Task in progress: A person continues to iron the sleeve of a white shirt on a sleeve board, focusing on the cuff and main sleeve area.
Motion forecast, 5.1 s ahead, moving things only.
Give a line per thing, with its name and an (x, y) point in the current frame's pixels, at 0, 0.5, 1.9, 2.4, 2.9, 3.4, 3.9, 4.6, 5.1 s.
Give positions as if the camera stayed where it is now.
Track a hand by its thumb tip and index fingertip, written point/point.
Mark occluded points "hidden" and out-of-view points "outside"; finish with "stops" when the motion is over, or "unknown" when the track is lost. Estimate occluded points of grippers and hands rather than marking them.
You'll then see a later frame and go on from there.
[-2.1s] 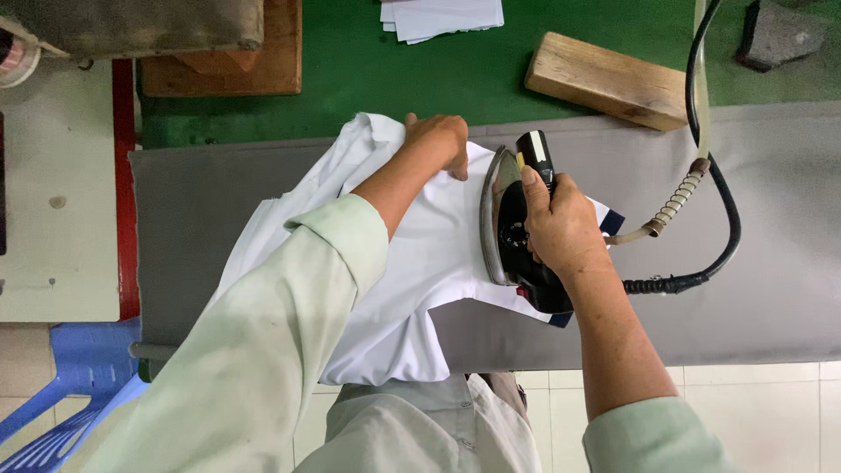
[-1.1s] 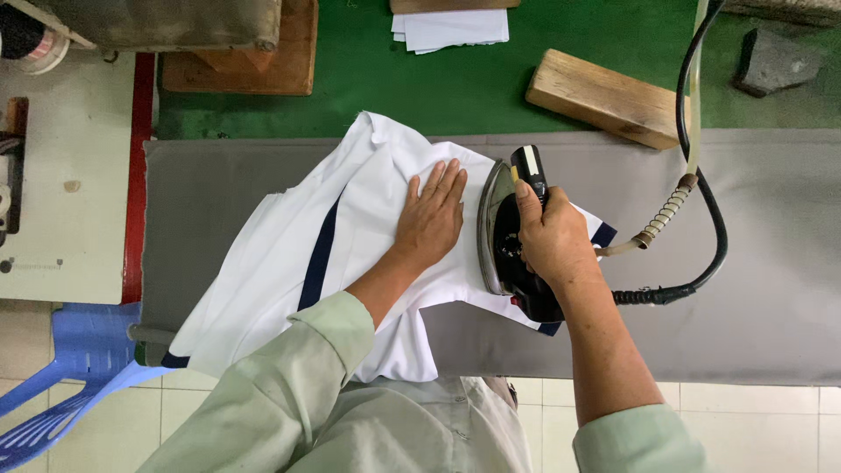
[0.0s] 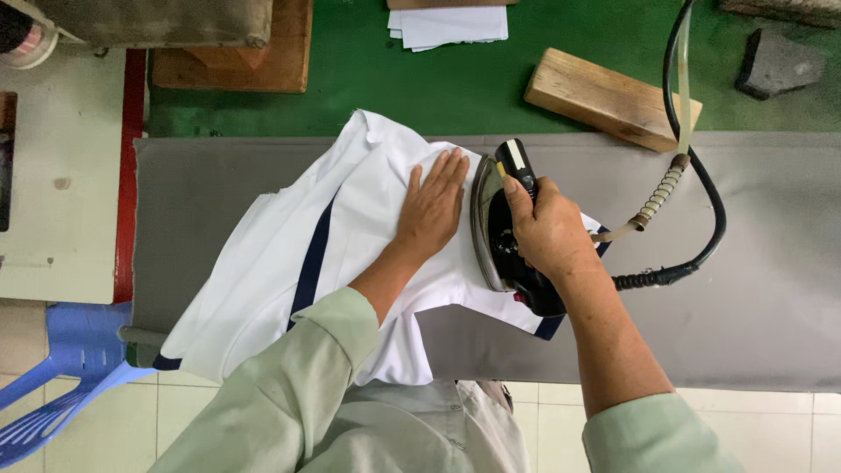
black steam iron: (514, 234) (509, 218) (538, 236) (566, 251) (569, 239) (570, 235) (565, 232) (528, 277) (502, 291)
left hand: (462, 196)/(469, 165) (456, 192)/(461, 161) (496, 203)/(497, 169) (494, 209)/(499, 171) (494, 209)/(497, 171) (495, 209)/(500, 172) (494, 208)/(498, 171) (490, 210)/(494, 171) (485, 209)/(491, 172)
right hand: (508, 186)/(521, 213) (498, 170)/(516, 201) (552, 182)/(557, 211) (598, 194)/(584, 223) (616, 183)/(600, 215) (621, 180)/(606, 211) (620, 178)/(605, 210) (542, 218)/(537, 254) (506, 240)/(509, 271)

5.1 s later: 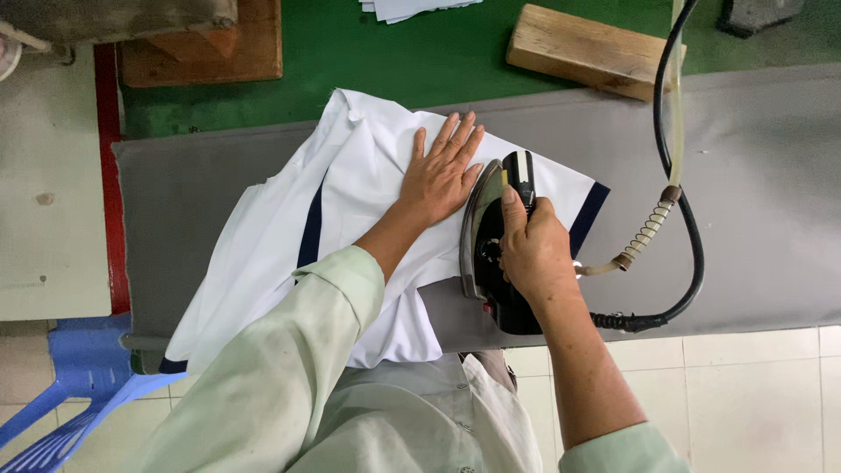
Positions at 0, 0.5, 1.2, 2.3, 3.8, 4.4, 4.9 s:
black steam iron: (506, 247) (505, 246) (505, 249) (547, 204) (494, 188) (486, 176) (486, 174)
left hand: (480, 173)/(482, 135) (482, 165)/(481, 136) (483, 168)/(482, 135) (484, 175)/(484, 136) (440, 129)/(441, 112) (452, 126)/(443, 114) (436, 157)/(440, 150)
right hand: (505, 194)/(511, 228) (505, 195)/(514, 226) (511, 199)/(521, 224) (597, 140)/(591, 179) (479, 124)/(500, 163) (473, 110)/(494, 152) (479, 109)/(499, 146)

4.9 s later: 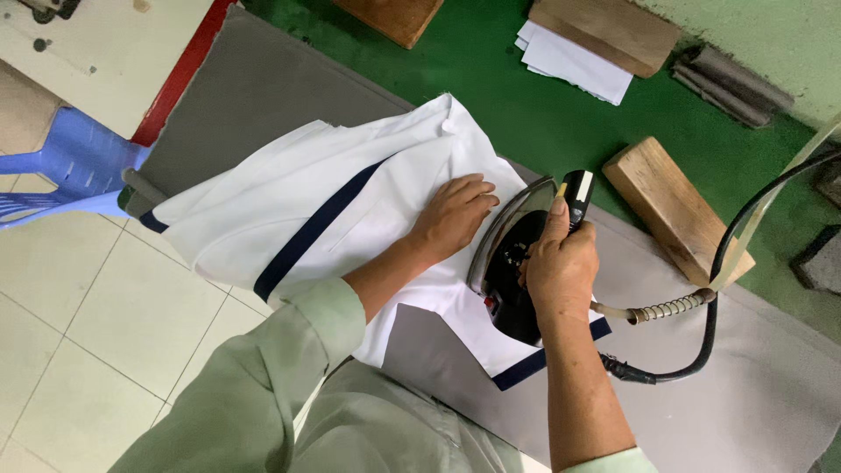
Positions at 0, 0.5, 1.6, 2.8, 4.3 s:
black steam iron: (526, 260) (525, 261) (526, 264) (523, 269) (666, 392)
left hand: (493, 211)/(500, 207) (494, 216)/(513, 202) (499, 212)/(513, 204) (498, 212)/(519, 201) (522, 231)/(531, 203)
right hand: (559, 207)/(552, 244) (563, 208)/(556, 244) (557, 214)/(554, 247) (553, 218)/(551, 254) (772, 370)/(711, 380)

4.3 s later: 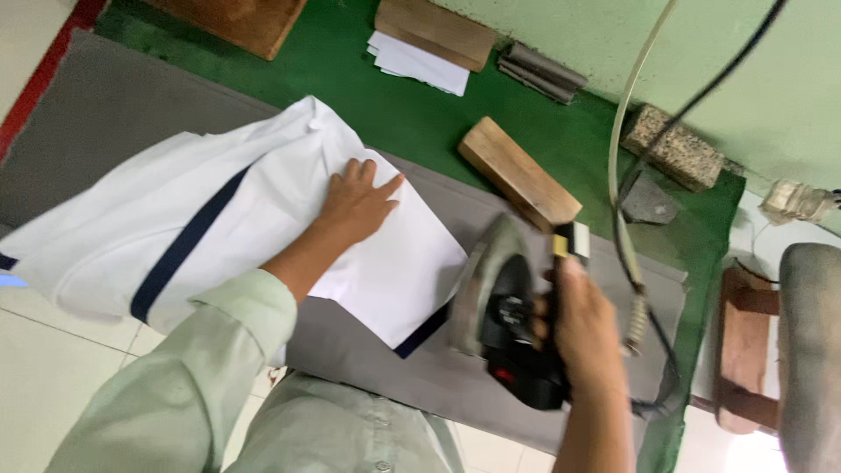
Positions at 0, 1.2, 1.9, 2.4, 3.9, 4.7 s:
black steam iron: (519, 313) (645, 277) stops
light wooden clapper block: (520, 173) (473, 181) (410, 232) (407, 199) (407, 192) (459, 235)
left hand: (395, 209)/(400, 184) (382, 203)/(393, 175) (365, 226)/(376, 193) (353, 287)/(352, 248) (374, 343)/(374, 328) (414, 282)/(405, 242)
right hand: (572, 266)/(541, 290) (467, 221)/(482, 176) (383, 241)/(425, 212) (363, 223)/(423, 188) (360, 211)/(430, 177) (415, 248)/(482, 222)

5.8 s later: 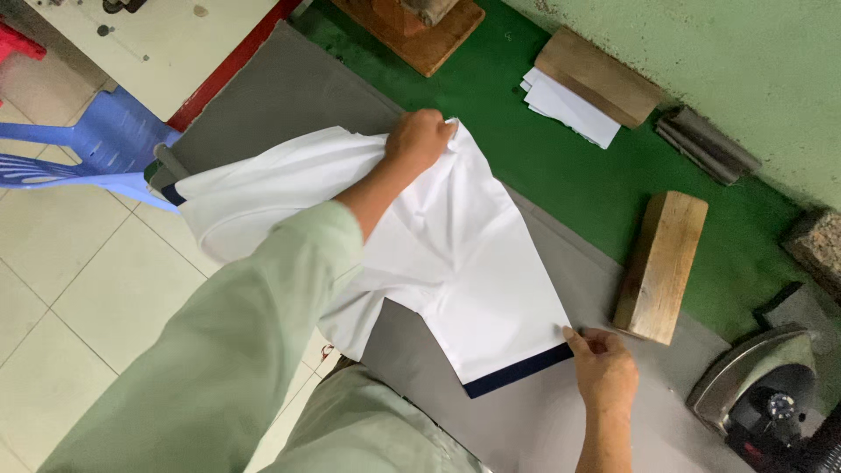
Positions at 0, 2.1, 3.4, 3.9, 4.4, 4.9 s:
white shirt with navy trim: (394, 236) (220, 324) (408, 274) (404, 274) stops
left hand: (458, 127)/(441, 143) (393, 129)/(394, 119) (554, 275)/(545, 270) (547, 274)/(543, 276) (415, 299)/(404, 286) (409, 266)/(420, 240)
right hand: (570, 337)/(582, 345) outside (533, 377)/(531, 380) (547, 377)/(545, 390) stops

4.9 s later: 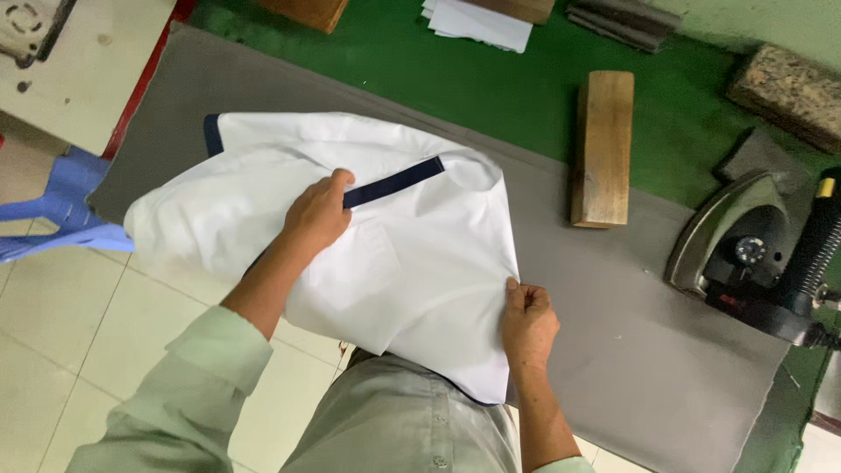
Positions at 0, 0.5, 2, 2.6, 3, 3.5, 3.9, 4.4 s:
white shirt with navy trim: (355, 234) (361, 231) (387, 231) (391, 234) (392, 219) (395, 207) (394, 209) (380, 220)
left hand: (346, 217)/(351, 188) (411, 151)/(413, 148) (506, 201)/(520, 186) (488, 131)/(495, 93) (491, 128)/(487, 118) (509, 97)/(502, 102) (475, 175)/(479, 174) (404, 210)/(392, 205)
right hand: (513, 288)/(517, 303) (513, 290)/(516, 303) (518, 288)/(518, 305) (509, 282)/(530, 280) (437, 209)/(471, 172) (433, 212)/(474, 174) (508, 206)/(516, 176) (496, 368)/(504, 380)

